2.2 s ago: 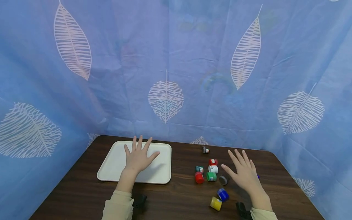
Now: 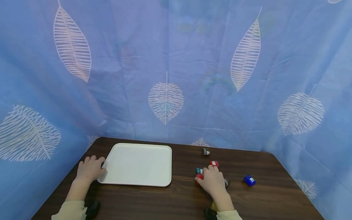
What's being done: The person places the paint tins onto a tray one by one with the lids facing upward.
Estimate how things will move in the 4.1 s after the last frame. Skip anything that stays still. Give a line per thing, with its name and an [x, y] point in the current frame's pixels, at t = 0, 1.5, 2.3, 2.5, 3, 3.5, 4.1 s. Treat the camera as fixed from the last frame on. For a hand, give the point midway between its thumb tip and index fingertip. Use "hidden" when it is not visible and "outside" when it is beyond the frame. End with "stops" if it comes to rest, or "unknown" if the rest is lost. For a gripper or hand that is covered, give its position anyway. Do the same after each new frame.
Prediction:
red paint tin: [199, 178] [193, 178] [187, 164] [182, 160] [173, 152] [162, 149] [150, 149]
right hand: [204, 179] [198, 179] [191, 164] [186, 160] [176, 152] [166, 149] [154, 149]

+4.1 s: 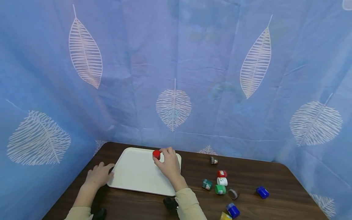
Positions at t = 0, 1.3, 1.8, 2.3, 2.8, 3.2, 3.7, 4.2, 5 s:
red paint tin: [157, 155] [134, 153] [131, 154] stops
right hand: [160, 156] [137, 154] [135, 154] [136, 155] [147, 150] [155, 150] [164, 155] [176, 158] [197, 165]

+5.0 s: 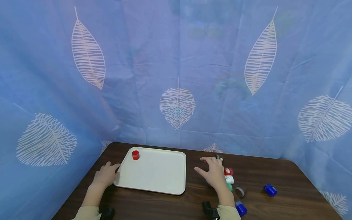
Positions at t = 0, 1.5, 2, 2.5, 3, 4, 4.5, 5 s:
dark teal paint tin: hidden [213, 181] [212, 180] [210, 172] [199, 162] [163, 157] [156, 157] [154, 156]
left hand: [123, 170] [127, 168] [130, 169] stops
right hand: [202, 164] [214, 183] [214, 183] [211, 172] [200, 161] [165, 156] [158, 156] [156, 156]

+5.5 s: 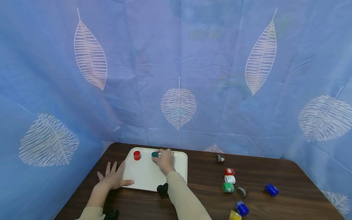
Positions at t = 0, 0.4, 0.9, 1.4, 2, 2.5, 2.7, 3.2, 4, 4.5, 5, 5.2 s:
right hand: [158, 155] [158, 155] [160, 152] [164, 152] [173, 164] [185, 175] [190, 177] [205, 182] [228, 199] [231, 213] [234, 217] [234, 216]

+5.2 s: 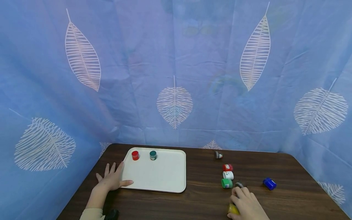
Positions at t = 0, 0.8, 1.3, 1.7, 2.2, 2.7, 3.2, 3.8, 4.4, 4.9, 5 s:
yellow paint tin: [234, 210] [222, 199] [208, 192] [197, 182] [187, 171] [180, 160] [174, 156] stops
right hand: [233, 211] [224, 203] [210, 193] [200, 185] [190, 173] [183, 161] [177, 156] [177, 154] [177, 156] [179, 153] [179, 152]

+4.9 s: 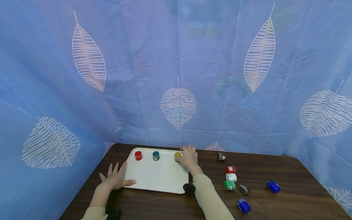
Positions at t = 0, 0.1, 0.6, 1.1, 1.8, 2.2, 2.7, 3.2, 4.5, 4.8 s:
blue paint tin: [244, 206] [244, 206] [244, 206] [244, 206] [244, 206] [244, 206] [244, 206] [244, 204] [236, 193] [232, 187]
right hand: [181, 154] [182, 153] [185, 154] [192, 161] [214, 173] [229, 181] [240, 194] [242, 202] [236, 193] [232, 187]

